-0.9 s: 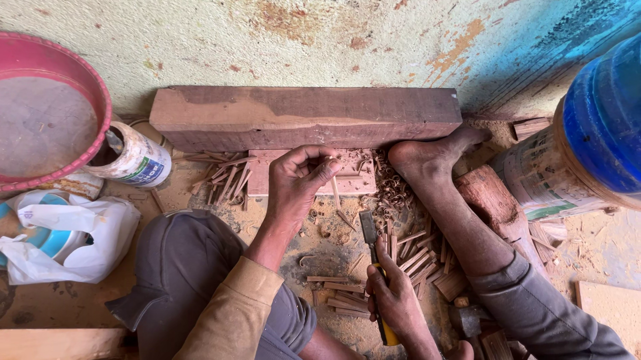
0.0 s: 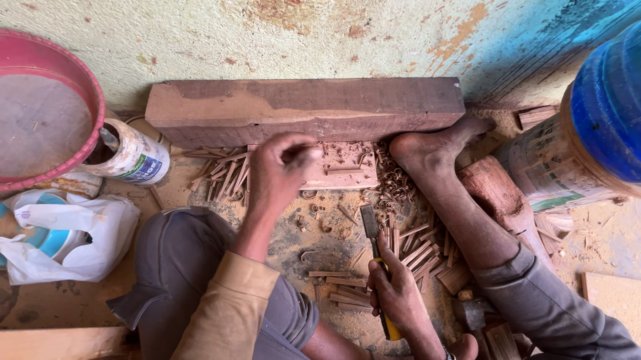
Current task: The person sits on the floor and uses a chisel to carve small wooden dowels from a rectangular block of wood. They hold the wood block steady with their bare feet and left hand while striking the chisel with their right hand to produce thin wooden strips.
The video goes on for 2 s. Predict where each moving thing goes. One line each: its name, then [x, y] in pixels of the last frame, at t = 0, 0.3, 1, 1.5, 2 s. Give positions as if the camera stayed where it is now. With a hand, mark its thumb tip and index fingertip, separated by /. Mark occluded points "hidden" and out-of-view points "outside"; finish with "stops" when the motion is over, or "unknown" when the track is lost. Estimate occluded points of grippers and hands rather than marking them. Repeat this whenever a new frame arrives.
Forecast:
chisel with yellow and black handle: [380, 270] [402, 260] [478, 252] [470, 251] [460, 253]
left hand: [315, 154]/[313, 145] [290, 148]/[276, 123] [383, 253]/[371, 237] [366, 224]/[371, 216] [381, 212]/[384, 205]
right hand: [370, 263]/[383, 235] [395, 255]/[412, 225] [470, 247]/[471, 232] [464, 247]/[464, 227] [455, 247]/[454, 229]

